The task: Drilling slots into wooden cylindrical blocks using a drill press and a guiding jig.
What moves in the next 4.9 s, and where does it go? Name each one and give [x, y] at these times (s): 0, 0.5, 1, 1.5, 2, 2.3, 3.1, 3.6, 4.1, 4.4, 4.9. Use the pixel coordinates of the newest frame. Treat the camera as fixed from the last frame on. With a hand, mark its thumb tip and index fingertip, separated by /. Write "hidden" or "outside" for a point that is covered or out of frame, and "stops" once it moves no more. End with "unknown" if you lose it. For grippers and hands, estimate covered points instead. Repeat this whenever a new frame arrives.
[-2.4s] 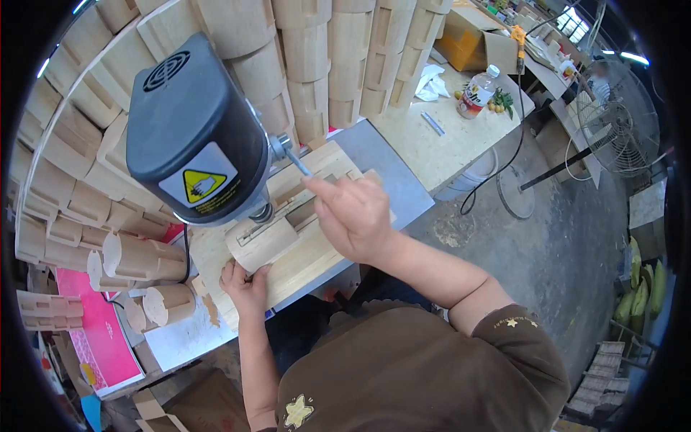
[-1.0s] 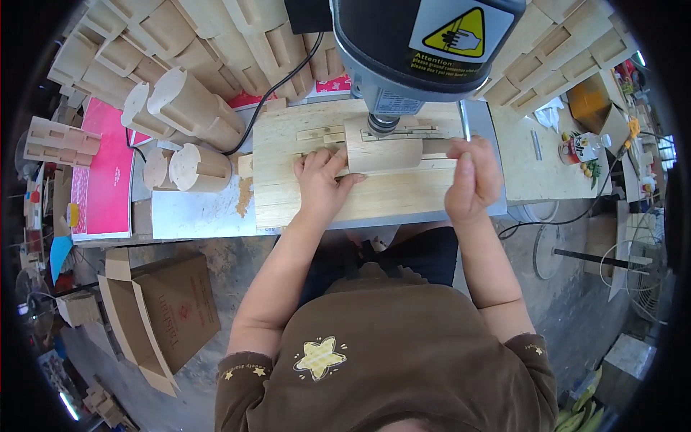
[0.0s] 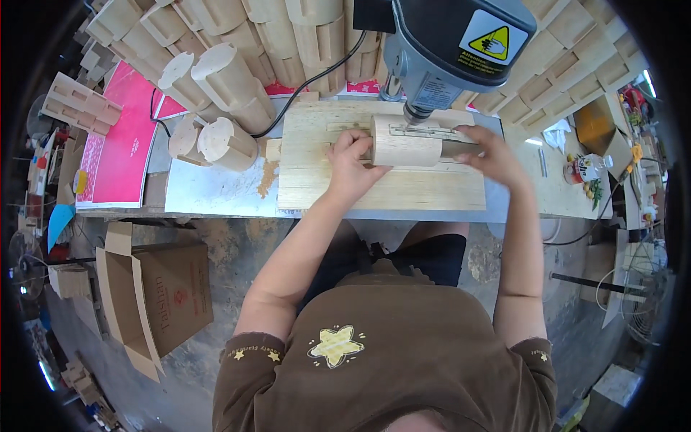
slotted wooden cylinder block: [407, 141] [257, 182] [155, 214] [124, 166] [134, 144] [128, 142] stops
slotted wooden cylinder block: [228, 145] [228, 145] [228, 145] [228, 145] [228, 145] [228, 145] [227, 158] [334, 199] [353, 197] [380, 193] [405, 152]
wooden guiding jig: [449, 149] [443, 223] [429, 214] [438, 215] [439, 219] [440, 224] [442, 226] [407, 193] [419, 196] [426, 194] [446, 160]
left hand: [389, 170]/[378, 146] [221, 190]/[229, 169] [152, 224]/[140, 217] [126, 162]/[114, 166] [136, 143]/[123, 139] [138, 130]/[124, 129] [237, 168]/[206, 162] [336, 186]/[335, 161] [360, 163]/[358, 160] [309, 128]/[342, 122] [390, 196]/[367, 159]
right hand: [465, 150]/[465, 126] [471, 199]/[467, 195] [475, 204]/[472, 192] [493, 211]/[492, 199] [498, 219]/[500, 209] [498, 226]/[499, 215] [505, 232]/[503, 215] [457, 192]/[455, 175] [458, 193]/[457, 177] [441, 199]/[442, 181] [461, 167]/[464, 153]

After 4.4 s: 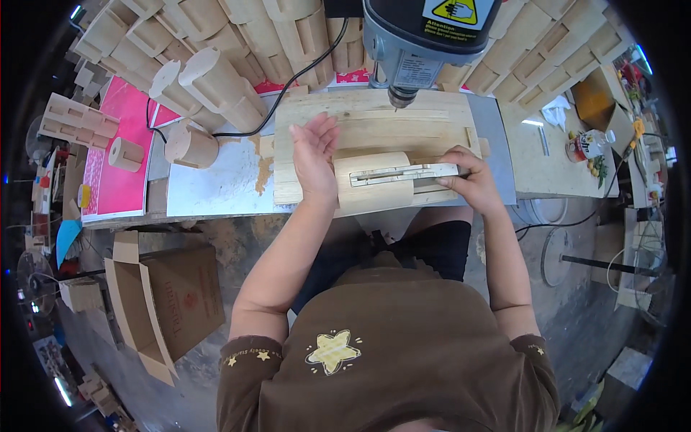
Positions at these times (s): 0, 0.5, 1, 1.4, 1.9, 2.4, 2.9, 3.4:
slotted wooden cylinder block: [374, 183] [395, 138] [378, 127] [377, 128] [376, 129] [386, 131] [400, 129] [401, 128]
wooden guiding jig: [422, 180] [440, 144] [423, 131] [425, 135] [422, 136] [432, 135] [444, 135] [446, 135]
drill press feed lever: hidden hidden hidden hidden [471, 101] [501, 32] [488, 85] [478, 102]
left hand: [297, 123]/[331, 114] [385, 184]/[359, 149] [359, 165]/[346, 135] [357, 165]/[345, 140] [357, 165]/[346, 140] [367, 164]/[356, 138] [378, 164]/[368, 136] [379, 164]/[371, 136]
right hand: [438, 184]/[437, 166] [457, 150]/[459, 135] [448, 122]/[455, 90] outside [461, 129]/[459, 118] [503, 5]/[497, 9] [499, 91]/[495, 101] [475, 125]/[473, 125]

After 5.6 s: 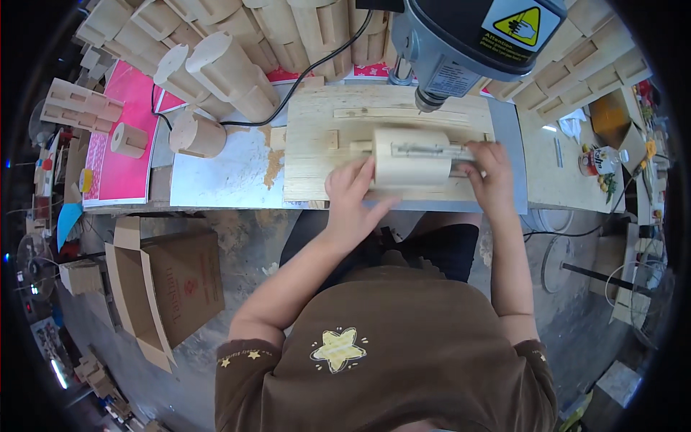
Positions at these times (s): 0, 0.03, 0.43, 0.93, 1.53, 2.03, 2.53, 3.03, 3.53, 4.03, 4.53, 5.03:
slotted wooden cylinder block: [411, 157] [414, 149] [394, 129] [390, 130] [389, 133] [398, 131] [411, 132] [418, 133] [419, 130] [388, 152] [285, 190] [338, 188]
wooden guiding jig: [455, 162] [457, 156] [436, 135] [436, 136] [437, 139] [446, 135] [457, 138] [460, 139] [463, 138] [437, 165] [419, 220] [427, 198]
drill press feed lever: hidden hidden hidden hidden [498, 113] [532, 50] [517, 86] [494, 109] hidden hidden hidden hidden
left hand: [390, 203]/[374, 161] [392, 195]/[375, 153] [371, 161]/[360, 130] [370, 163]/[362, 136] [368, 164]/[360, 136] [379, 163]/[371, 135] [391, 163]/[382, 136] [393, 164]/[386, 136] [400, 160]/[391, 135] [368, 176]/[359, 152] [245, 184]/[255, 192] [311, 173]/[311, 191]
right hand: [461, 170]/[466, 149] [463, 161]/[468, 141] [448, 134]/[451, 112] outside [480, 136]/[479, 126] [552, 19]/[538, 26] [537, 90]/[532, 97] [479, 133]/[478, 128] outside [463, 165]/[467, 146] [476, 227]/[481, 211] [477, 202]/[481, 184]

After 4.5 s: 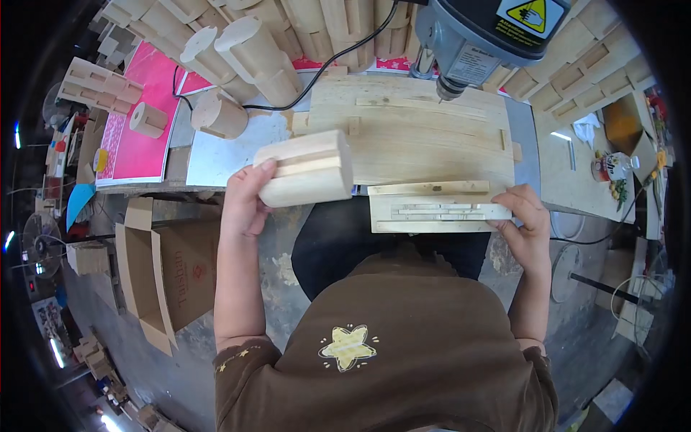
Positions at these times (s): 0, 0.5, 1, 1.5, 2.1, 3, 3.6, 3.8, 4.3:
slotted wooden cylinder block: [306, 170] [362, 171] [411, 168] [423, 116] [413, 117] [410, 119] [442, 122] stops
wooden guiding jig: [436, 208] [444, 188] [457, 184] [466, 129] [457, 130] [456, 131] [482, 134] stops
drill press feed lever: hidden hidden hidden hidden hidden [516, 102] [528, 90] [532, 86] [519, 104]
left hand: [267, 161]/[276, 171] [333, 153]/[331, 172] [367, 142]/[373, 168] [400, 157]/[388, 118] [387, 153]/[382, 123] [386, 153]/[381, 124] [411, 152]/[407, 125] stops
right hand: [492, 219]/[497, 202] [493, 195]/[498, 177] [478, 187]/[482, 168] [481, 131]/[487, 114] [567, 6]/outside [505, 123]/[506, 121] [565, 4]/[550, 11] [553, 94]/[540, 99] [515, 128]/[510, 125]

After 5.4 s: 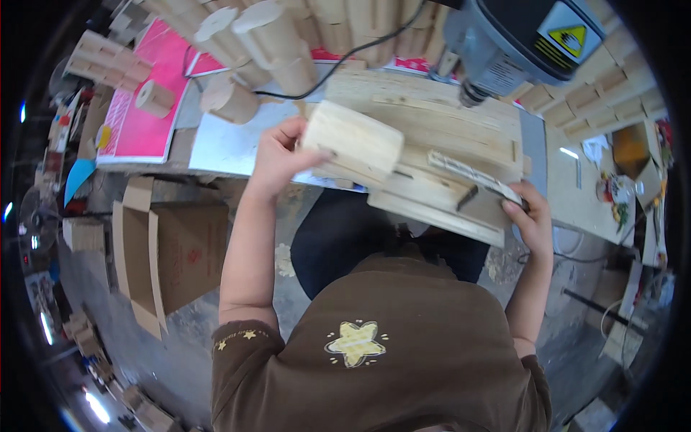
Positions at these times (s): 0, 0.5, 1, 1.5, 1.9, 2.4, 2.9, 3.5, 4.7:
slotted wooden cylinder block: [352, 143] [203, 139] [132, 108] [124, 93] [139, 86] [130, 86] stops
slotted wooden cylinder block: [229, 99] [229, 99] [229, 99] [229, 99] [229, 99] [229, 99] [229, 109] [378, 164] [442, 124]
wooden guiding jig: [448, 198] [455, 214] [454, 224] [446, 215] [450, 221] [450, 225] [464, 233] [456, 175] [484, 138]
left hand: [323, 152]/[321, 135] [173, 132]/[181, 129] [135, 101]/[120, 106] [125, 85]/[115, 90] [139, 79]/[127, 83] [227, 99]/[190, 84] [255, 110]/[212, 110] [357, 188]/[374, 132] [408, 162]/[402, 122]
right hand: [504, 204]/[506, 192] [505, 200]/[504, 197] [519, 221]/[521, 210] [506, 211]/[512, 203] [505, 217]/[514, 210] [507, 222]/[515, 215] [528, 244]/[533, 233] [499, 179]/[501, 164] [489, 145]/[509, 126]

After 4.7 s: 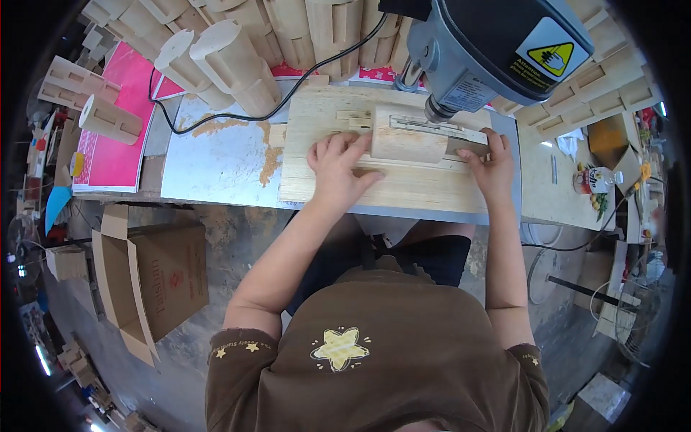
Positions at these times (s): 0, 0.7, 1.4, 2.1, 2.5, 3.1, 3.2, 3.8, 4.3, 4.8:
slotted wooden cylinder block: [409, 136] [399, 135] [397, 137] [422, 138] [420, 139] [413, 136] [417, 136] [364, 159] [336, 193] [405, 186]
wooden guiding jig: [453, 146] [445, 147] [443, 149] [465, 150] [463, 151] [458, 147] [461, 147] [426, 177] [413, 197] [445, 195]
drill press feed lever: hidden hidden [504, 125] [511, 125] [515, 126] [543, 72] hidden hidden hidden hidden
left hand: [377, 177]/[368, 137] [361, 168]/[360, 138] [360, 168]/[361, 138] [385, 167]/[385, 136] [383, 167]/[386, 138] [396, 167]/[389, 135] [399, 165]/[391, 134] [333, 182]/[327, 161] [315, 177]/[307, 199] [377, 183]/[368, 187]
right hand: [460, 152]/[479, 131] [572, 16]/[557, 13] [483, 145]/[479, 140] [565, 21]/[550, 32] [503, 153]/[495, 156] [577, 48]/[558, 53] [562, 10]/[543, 17] [471, 175]/[475, 157] [455, 195]/[459, 177] [454, 196]/[461, 179]

